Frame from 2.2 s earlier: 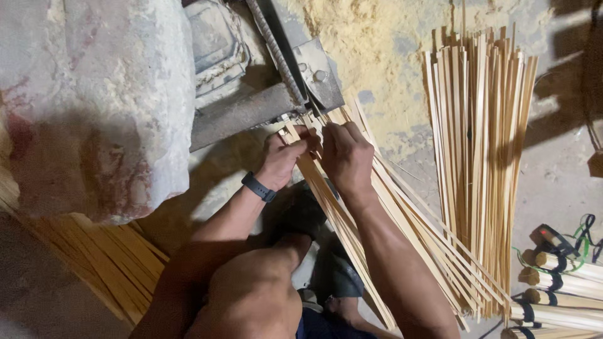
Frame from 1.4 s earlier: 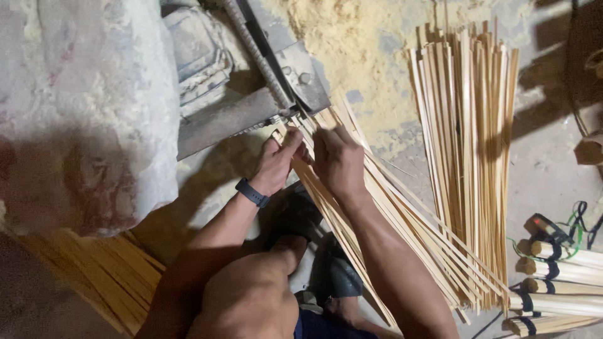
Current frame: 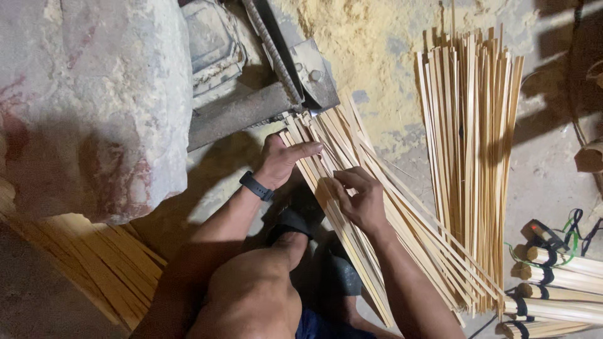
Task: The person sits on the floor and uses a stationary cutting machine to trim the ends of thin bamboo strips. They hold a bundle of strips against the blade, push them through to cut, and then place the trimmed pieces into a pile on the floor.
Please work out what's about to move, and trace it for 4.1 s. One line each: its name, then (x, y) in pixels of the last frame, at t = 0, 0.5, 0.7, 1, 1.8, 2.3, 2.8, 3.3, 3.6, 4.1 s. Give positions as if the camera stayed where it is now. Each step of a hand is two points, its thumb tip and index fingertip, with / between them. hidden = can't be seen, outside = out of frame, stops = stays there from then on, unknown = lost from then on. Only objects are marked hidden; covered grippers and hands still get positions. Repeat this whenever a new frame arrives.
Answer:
small handful of thin bamboo strips: (339, 221) (341, 224) (343, 227) (344, 227) (342, 226) (342, 228) (345, 225) (346, 228) stops
left hand: (314, 148)/(311, 147) (311, 141)/(311, 134) (311, 145)/(311, 135) (313, 145)/(314, 138) (314, 143)/(313, 139) (308, 151)/(312, 143) (309, 147)/(316, 136) (320, 147)/(321, 141) (306, 142)/(317, 145) (311, 154)/(314, 141)
right hand: (332, 179)/(333, 174) (341, 167)/(341, 166) (333, 145)/(333, 144) (329, 139)/(329, 139) (344, 161)/(344, 152) (324, 138)/(322, 137) (335, 150)/(332, 147) (341, 175)/(341, 165) (320, 136)/(319, 129) (334, 159)/(334, 154)

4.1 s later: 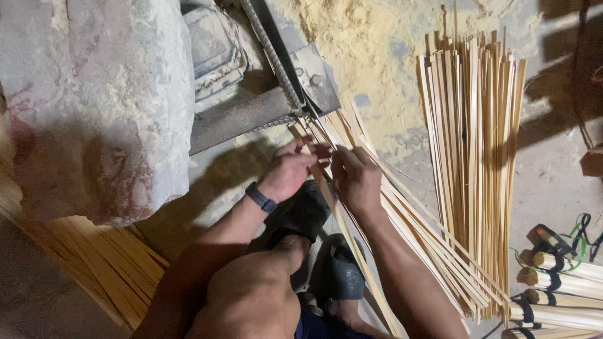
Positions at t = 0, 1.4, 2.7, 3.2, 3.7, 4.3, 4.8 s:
bundle of pale bamboo strips: (405, 218) (405, 218) (405, 218) (391, 213) (378, 214) (511, 178) (561, 212)
left hand: (312, 155)/(315, 143) (307, 141)/(310, 135) (315, 147)/(319, 142) (327, 162)/(326, 163) (365, 170)/(363, 165) (494, 235)/(486, 197) (469, 206)/(469, 144)
right hand: (334, 160)/(334, 156) (323, 138)/(323, 134) (328, 146)/(327, 141) (349, 216)/(393, 170) (361, 211)/(378, 206) (486, 148)/(501, 127) (474, 178)/(519, 157)

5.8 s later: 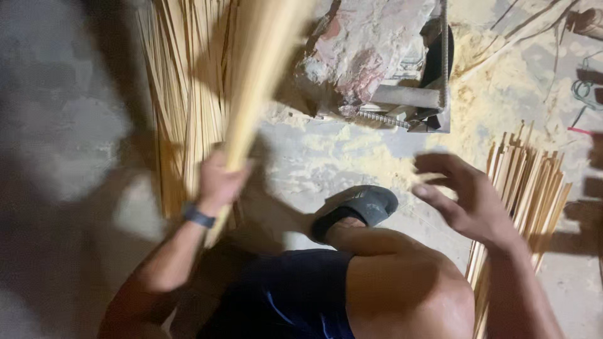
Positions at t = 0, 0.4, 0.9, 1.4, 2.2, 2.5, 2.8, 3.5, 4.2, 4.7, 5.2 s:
bundle of pale bamboo strips: (247, 108) (203, 118) hidden hidden hidden hidden hidden hidden hidden hidden hidden
thick bundle of flat bamboo strips: hidden hidden hidden hidden (484, 255) (495, 256) (496, 254) (467, 238) (462, 212) (532, 207) outside
black rubber band: hidden hidden hidden hidden hidden hidden hidden (497, 220) (475, 214) hidden hidden
left hand: (252, 162)/(242, 153) (228, 159)/(189, 149) (379, 249)/(367, 249) (394, 217)/(406, 209) (489, 260)/(475, 256) (521, 262)/(510, 261) (530, 269)/(508, 264) (490, 240)/(490, 236) (468, 230)/(471, 226) (545, 215)/(551, 209) outside
right hand: (415, 191)/(420, 158) (505, 248)/(514, 248) (493, 277)/(565, 299) (490, 282)/(524, 299) (482, 278)/(508, 282) (472, 278)/(502, 278) (485, 277)/(491, 280) (477, 255)/(492, 259) (496, 237)/(494, 231) (520, 271)/(523, 250) (577, 238)/outside

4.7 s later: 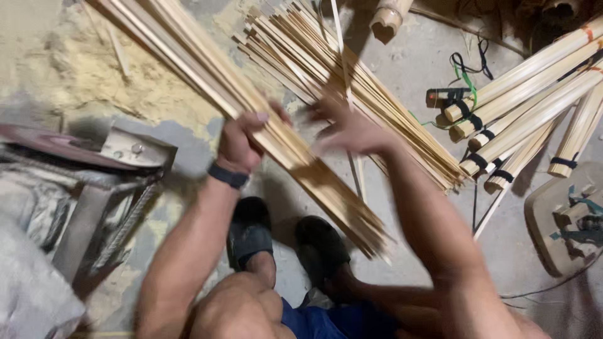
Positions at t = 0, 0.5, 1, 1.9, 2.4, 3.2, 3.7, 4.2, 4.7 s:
thick bundle of flat bamboo strips: (253, 118) (288, 128) (331, 109) (289, 224) (267, 220) (270, 227) (273, 225) (261, 229) (274, 230)
single thin bamboo strip: (349, 99) (349, 99) (349, 99) (349, 99) (349, 99) (335, 83) (299, 33) (318, 221) (248, 189)
single thin bamboo strip: hidden hidden hidden hidden (246, 181) (266, 170) hidden hidden hidden
left hand: (262, 115)/(264, 94) (322, 31)/(322, 3) (482, 93)/outside (215, 183)/(219, 173) (195, 185)/(207, 176) (193, 201)/(200, 195) (198, 201)/(208, 196) (194, 200)/(195, 193) (201, 193)/(212, 184)
right hand: (320, 150)/(312, 117) (251, 171)/(263, 104) (269, 170)/(293, 101) (244, 193)/(244, 182) (204, 177)/(205, 175) (303, 87)/(306, 81) (302, 45)/(291, 44) (272, 175)/(258, 168) (211, 185)/(201, 176)

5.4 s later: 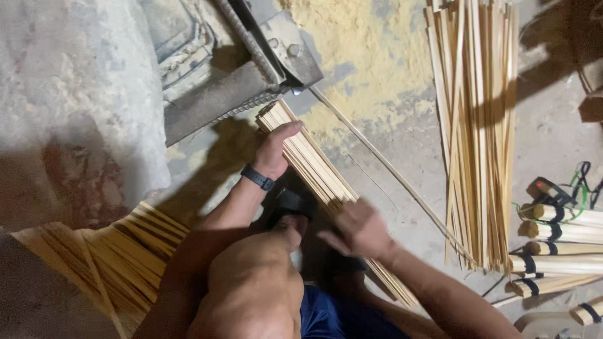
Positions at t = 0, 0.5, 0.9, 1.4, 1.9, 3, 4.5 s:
thick bundle of flat bamboo strips: (334, 200) (333, 208) (329, 227) (340, 203) (334, 204) stops
left hand: (295, 126)/(301, 124) (292, 147)/(296, 142) (270, 170)/(272, 153) (304, 132)/(313, 131) (295, 121)/(295, 114) (298, 125)/(300, 110) (291, 122)/(300, 119)
right hand: (325, 233)/(338, 221) (358, 201)/(369, 187) (355, 183)/(352, 182) (356, 155)/(366, 139) (327, 134)/(327, 126) (332, 129)/(333, 129) (299, 110)/(301, 98)

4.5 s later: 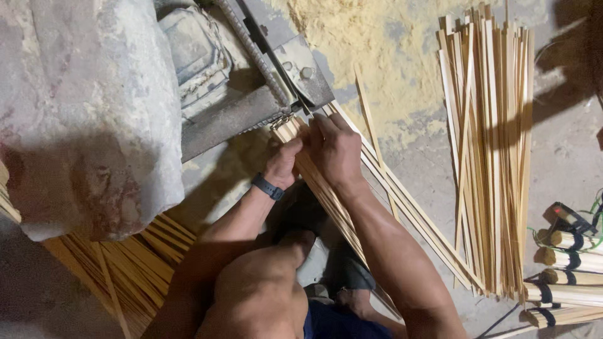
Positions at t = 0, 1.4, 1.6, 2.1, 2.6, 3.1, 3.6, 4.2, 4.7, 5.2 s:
left hand: (302, 138)/(312, 136) (310, 140)/(316, 137) (306, 139)/(312, 138) (312, 140)/(318, 135) (306, 140)/(318, 137) (311, 141)/(316, 136) (312, 140)/(316, 134) (309, 139)/(318, 135) (314, 143)/(317, 141) (305, 140)/(315, 138)
right hand: (311, 129)/(313, 117) (331, 145)/(330, 135) (314, 131)/(313, 125) (339, 157)/(337, 149) (317, 134)/(321, 126) (337, 149)/(335, 141) (346, 163)/(349, 149) (329, 141)/(329, 132) (340, 163)/(342, 153) (314, 131)/(318, 126)

